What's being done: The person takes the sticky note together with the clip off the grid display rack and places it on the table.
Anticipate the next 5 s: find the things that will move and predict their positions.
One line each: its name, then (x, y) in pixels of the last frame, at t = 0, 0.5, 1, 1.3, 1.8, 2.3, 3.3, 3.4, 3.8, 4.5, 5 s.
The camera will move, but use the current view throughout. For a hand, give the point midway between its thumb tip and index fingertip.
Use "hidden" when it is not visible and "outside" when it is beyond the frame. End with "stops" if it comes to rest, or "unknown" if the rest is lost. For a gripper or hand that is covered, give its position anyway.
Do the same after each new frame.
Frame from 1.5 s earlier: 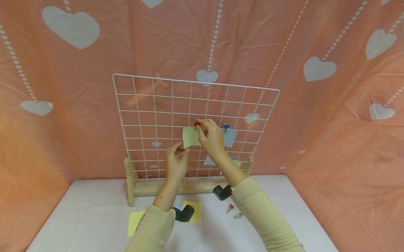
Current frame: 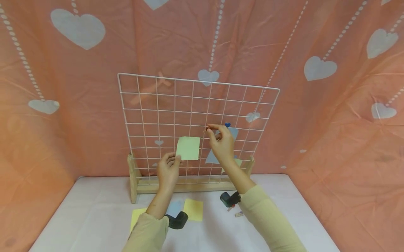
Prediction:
light green sticky note: (188, 148) (185, 156) (180, 164) (177, 171) (173, 178) (167, 187) (162, 210) (163, 211) (163, 221) (166, 234) (167, 239)
wooden clip with red heart: (207, 129) (213, 142) (218, 153) (222, 163) (226, 173) (231, 185) (243, 199) (243, 201) (247, 205) (251, 214) (251, 218)
left hand: (176, 155) (173, 162) (168, 170) (165, 176) (161, 184) (155, 193) (148, 215) (148, 215) (148, 221) (152, 229) (155, 232)
right hand: (205, 128) (211, 140) (215, 152) (219, 160) (223, 171) (228, 183) (242, 197) (243, 198) (247, 203) (251, 210) (251, 214)

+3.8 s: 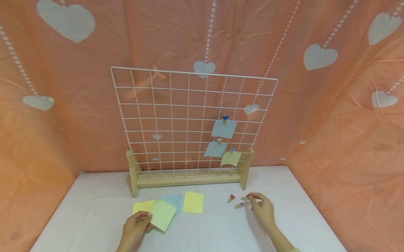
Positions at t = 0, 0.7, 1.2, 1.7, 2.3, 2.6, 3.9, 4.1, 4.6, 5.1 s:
light green sticky note: (162, 215) (165, 228) (165, 231) (168, 233) (169, 233) (174, 226) stops
wooden clip with red heart: (246, 197) (251, 206) (251, 210) stops
left hand: (149, 216) (153, 223) (156, 226) (157, 228) (157, 229) (156, 229) (170, 191) (173, 187) (179, 178) (184, 170)
right hand: (247, 196) (251, 202) (251, 206) (252, 208) (252, 208) (252, 208) (249, 177) (247, 173) (239, 163) (232, 154)

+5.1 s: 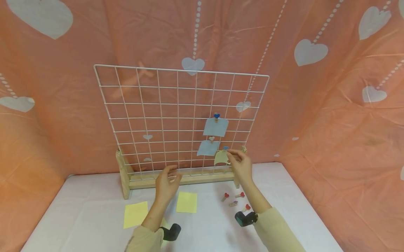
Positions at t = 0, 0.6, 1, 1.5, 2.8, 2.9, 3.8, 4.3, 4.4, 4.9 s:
light blue sticky note: (208, 148) (208, 148) (208, 148) (208, 148) (208, 151) (208, 151) (207, 154) (201, 163) (199, 166) (192, 171)
left hand: (176, 171) (185, 164) (191, 159) (194, 156) (201, 153) (201, 154) (198, 157) (190, 166) (188, 168) (181, 173)
right hand: (225, 152) (217, 144) (214, 141) (212, 139) (208, 139) (208, 140) (211, 138) (213, 139) (214, 138) (214, 142)

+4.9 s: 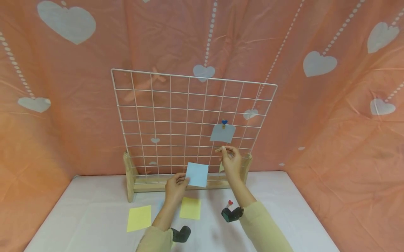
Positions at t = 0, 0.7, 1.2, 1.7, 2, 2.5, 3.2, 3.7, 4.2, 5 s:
light blue sticky note: (197, 175) (188, 182) (180, 189) (178, 197) (179, 203) (182, 212) (191, 224) (196, 231) (196, 235) (197, 236)
wooden clip with pale pink heart: (220, 149) (223, 164) (225, 175) (231, 184) (233, 190) (239, 197) (243, 209) (243, 215) (241, 218) (241, 221)
left hand: (186, 177) (177, 185) (170, 192) (166, 199) (167, 206) (171, 214) (179, 225) (184, 231) stops
right hand: (220, 147) (223, 162) (226, 172) (230, 182) (232, 188) (238, 196) (244, 205) (242, 212) (240, 214) (239, 215)

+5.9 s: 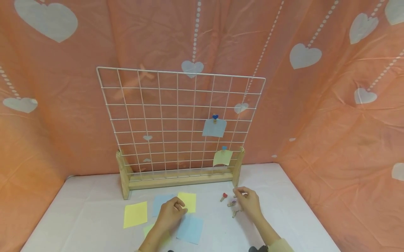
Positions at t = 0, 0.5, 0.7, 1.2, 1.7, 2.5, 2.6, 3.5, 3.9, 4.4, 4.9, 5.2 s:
left hand: (184, 209) (186, 197) (186, 190) (185, 174) (191, 165) (193, 155) (194, 153) (201, 141) (202, 138) (204, 134) stops
right hand: (232, 190) (228, 179) (227, 174) (224, 161) (222, 153) (217, 140) (217, 139) (217, 126) (217, 120) (213, 117) stops

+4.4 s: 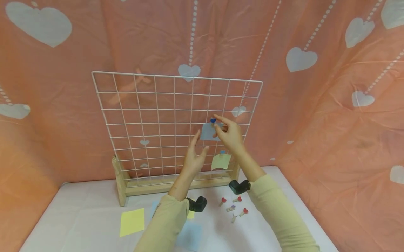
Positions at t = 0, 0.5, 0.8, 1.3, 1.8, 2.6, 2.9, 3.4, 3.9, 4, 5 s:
light blue sticky note: (210, 132) (210, 133) (210, 133) (212, 134) (213, 140) (203, 156) (200, 162) (194, 172) (194, 181) (195, 184) (200, 200)
wooden clip with dark blue heart: (213, 122) (212, 122) (212, 122) (214, 120) (219, 121) (224, 139) (227, 147) (233, 158) (237, 170) (238, 174) (249, 193)
left hand: (202, 138) (204, 139) (202, 138) (202, 138) (201, 143) (190, 160) (186, 166) (181, 175) (182, 184) (183, 186) (189, 202)
right hand: (211, 120) (209, 119) (209, 119) (211, 117) (217, 118) (222, 138) (225, 145) (230, 158) (233, 170) (235, 172) (247, 190)

